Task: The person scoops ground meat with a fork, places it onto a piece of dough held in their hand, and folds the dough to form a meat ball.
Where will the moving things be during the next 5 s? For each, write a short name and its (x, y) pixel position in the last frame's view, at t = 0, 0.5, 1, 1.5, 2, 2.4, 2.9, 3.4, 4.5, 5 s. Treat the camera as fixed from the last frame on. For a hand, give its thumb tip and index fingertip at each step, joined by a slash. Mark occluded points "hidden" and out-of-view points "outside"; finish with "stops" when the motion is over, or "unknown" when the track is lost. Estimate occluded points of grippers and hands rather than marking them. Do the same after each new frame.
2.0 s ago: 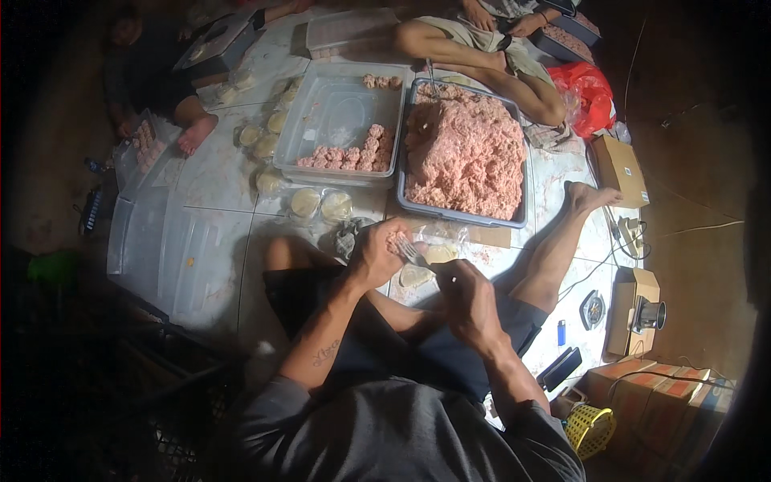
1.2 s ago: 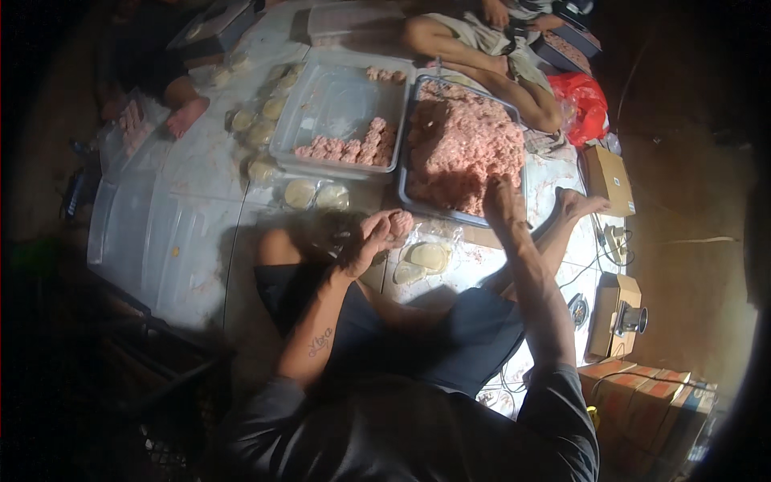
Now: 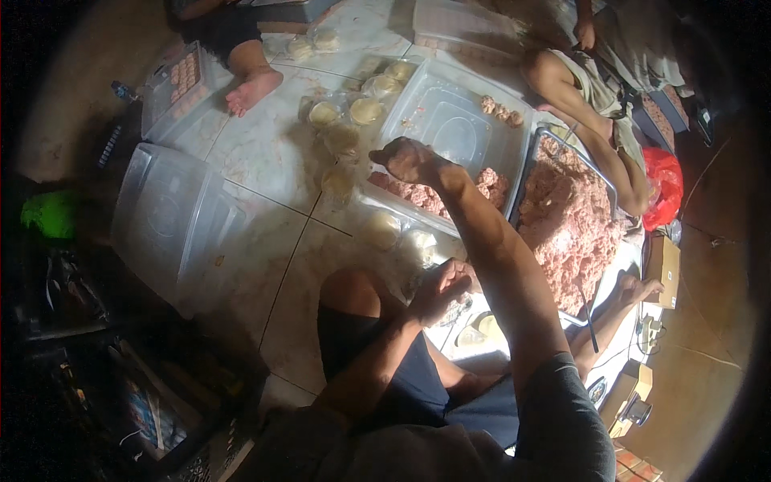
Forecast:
grey-white cloth rag: (451, 311) (451, 311) (451, 311) (436, 277) (490, 311) (505, 269) (425, 301) (450, 299) (460, 285) (429, 267)
left hand: (468, 275)/(472, 275) (423, 250)/(483, 256) (474, 319)/(485, 282) (437, 298)/(445, 276) (440, 275)/(452, 257) (454, 317)/(463, 286) (434, 264)/(427, 250) (388, 305)/(381, 272) (448, 278)/(426, 255) (407, 237)/(384, 221)
right hand: (382, 163)/(385, 162) (514, 313)/(509, 317) (484, 332)/(496, 308) (527, 323)/(556, 304) (482, 302)/(495, 275) (503, 257)/(507, 238) (430, 298)/(425, 285) (414, 322)/(407, 312) (460, 296)/(466, 275) (495, 313)/(496, 311)

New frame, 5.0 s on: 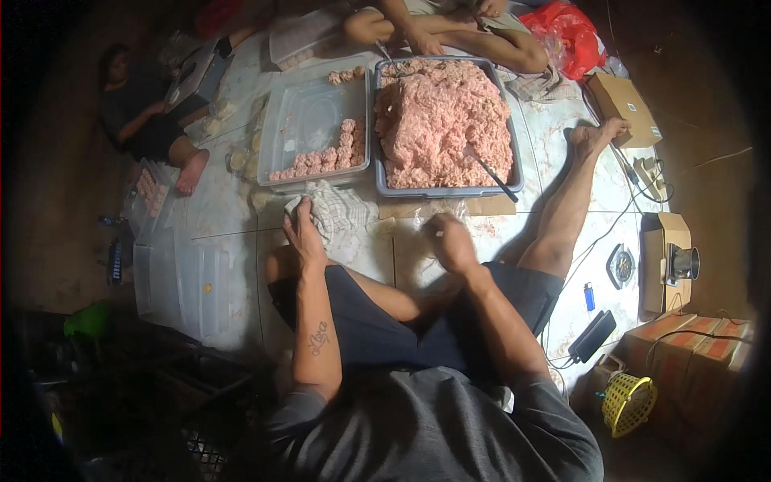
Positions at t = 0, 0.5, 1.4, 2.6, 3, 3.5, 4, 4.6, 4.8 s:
grey-white cloth rag: (337, 217) (348, 219) stops
meat dumpling in dough wrapper: hidden (409, 224) (430, 234) (425, 247) (419, 244) stops
left hand: (304, 203)/(297, 204) (372, 228)/(345, 199) (426, 237)/(425, 237) (418, 233)/(424, 239) (410, 239)/(412, 243) (412, 237)/(415, 246) (418, 251)/(420, 249) (413, 248)/(414, 251) (415, 249)/(416, 254)
right hand: (424, 229)/(429, 228) (418, 223)/(421, 225) (441, 235)/(439, 245) (436, 244)/(433, 250) (447, 239)/(449, 240) (426, 250)/(425, 257) (432, 242)/(432, 244) (426, 248)/(429, 247) (421, 254)/(423, 257)

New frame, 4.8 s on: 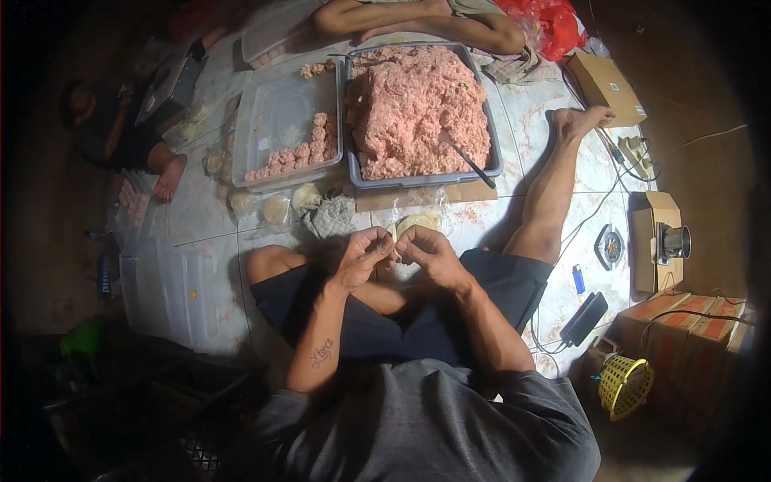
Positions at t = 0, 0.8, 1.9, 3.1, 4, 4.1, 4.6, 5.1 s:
metal fork with dark handle: (466, 158) (466, 158) (466, 158) (451, 117) (442, 130) (441, 120) (442, 160) (402, 214)
meat dumpling in dough wrapper: (394, 237) (395, 239) (393, 234) (387, 242) (387, 245) (386, 243) (377, 236) (371, 196)
left hand: (391, 242)/(393, 246) (392, 244)/(388, 249) (369, 221)/(374, 227) (387, 234)/(384, 233) (381, 240)/(377, 230) (384, 239)/(382, 228) (350, 216)/(378, 213) (310, 190)/(372, 166)
right hand: (398, 246)/(400, 249) (406, 237)/(407, 246) (410, 232)/(406, 245) (466, 118)/(466, 115) (447, 127)/(446, 123) (442, 125)/(444, 121) (460, 154)/(463, 153) (423, 229)/(412, 218)

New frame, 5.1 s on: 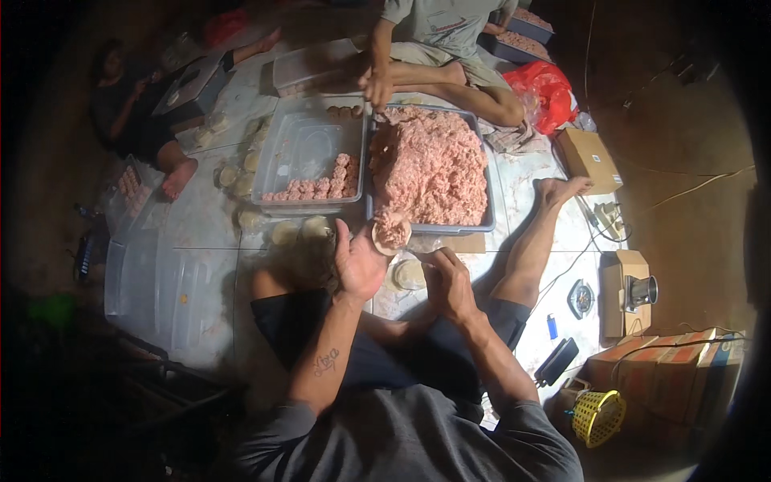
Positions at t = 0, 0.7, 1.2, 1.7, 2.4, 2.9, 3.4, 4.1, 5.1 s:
metal fork with dark handle: (416, 251) (404, 278) (398, 266) (393, 270) (389, 217) (404, 252) (394, 271) (415, 267) (410, 272)
meat dumpling in dough wrapper: (390, 233) (371, 263) (366, 263) (358, 258) (382, 267) (366, 247) (363, 255) stops
left hand: (338, 217)/(394, 207) (336, 238)/(386, 241) (332, 239)/(381, 237) (330, 237)/(363, 233) (388, 285)/(397, 266) (397, 256)/(369, 235) (394, 263)/(373, 249) (391, 272)/(376, 248) (389, 267)/(374, 249)
right hand: (430, 267)/(422, 256) (429, 286)/(417, 276) (425, 281)/(412, 268) (419, 286)/(409, 274) (405, 242)/(398, 237) (420, 267)/(415, 261) (405, 284)/(399, 280) (419, 285)/(412, 284) (424, 286)/(417, 274)

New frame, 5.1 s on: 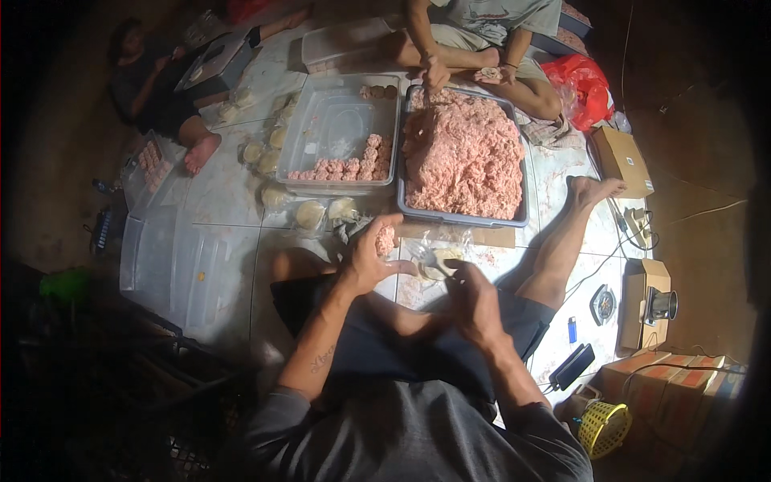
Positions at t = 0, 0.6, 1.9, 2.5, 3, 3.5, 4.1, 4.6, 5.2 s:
metal fork with dark handle: (437, 265) (469, 183) (429, 263) (456, 254) (448, 246) (469, 228) (489, 209) stops
grey-white cloth rag: (349, 233) (349, 233) (349, 233) (349, 233) (349, 233) (349, 233) (349, 233) (331, 207) (362, 227)
meat dumpling in dough wrapper: (384, 241) (395, 261) (406, 252) (403, 248) (397, 249) (394, 233) (344, 195) (317, 175) (307, 164)
left hand: (416, 258)/(401, 239) (415, 276)/(403, 260) (430, 268)/(418, 250) (424, 263)/(417, 247) (430, 267)/(414, 241) (370, 220)/(402, 220) (354, 218)/(359, 207) (365, 225)/(368, 229) (368, 226)/(357, 221)
right hand: (451, 282)/(444, 268) (479, 205)/(476, 197) (462, 275)/(460, 275) (462, 272)/(463, 274) (463, 279)/(460, 274) (480, 190)/(483, 192) (351, 174)/(355, 171) (303, 182)/(304, 179) (388, 221)/(394, 215)

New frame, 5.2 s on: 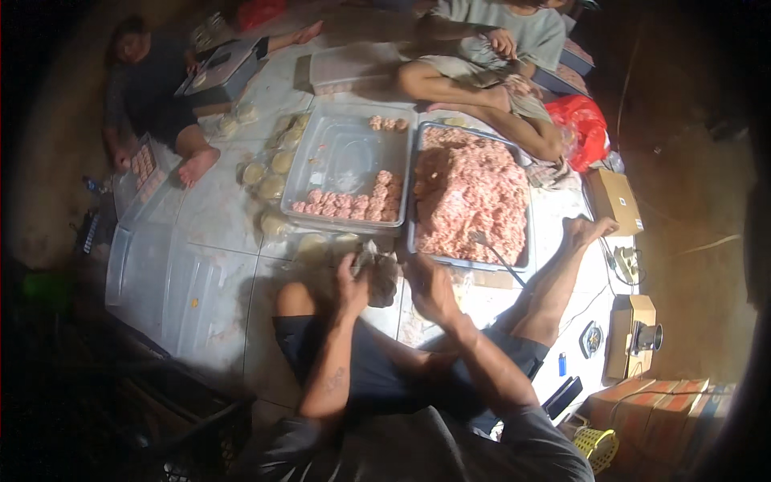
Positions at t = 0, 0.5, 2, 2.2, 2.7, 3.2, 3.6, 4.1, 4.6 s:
metal fork with dark handle: (498, 255) (498, 255) (498, 255) (503, 255) (538, 206) (515, 198) (510, 208) (459, 277) (474, 294)
grey-white cloth rag: (378, 272) (381, 272) (365, 281) stops
round dough wrapper: hidden hidden (442, 304) (446, 301) (435, 306) (430, 310) (429, 314) (446, 262) (404, 274)
left hand: (375, 265)/(362, 258) (354, 276)/(377, 253) (430, 305)/(425, 300) (432, 304)/(431, 298) (433, 298)/(433, 302) (432, 302)/(427, 295) (429, 300)/(432, 299) (397, 238)/(451, 232) (377, 241)/(420, 249)
right hand: (401, 265)/(406, 259) (389, 268)/(393, 249) (472, 310)/(472, 308) (503, 260)/(506, 253) (521, 209)/(520, 199) (508, 212)/(511, 208) (515, 211)/(517, 212) (472, 290)/(468, 285) (485, 311)/(482, 299)

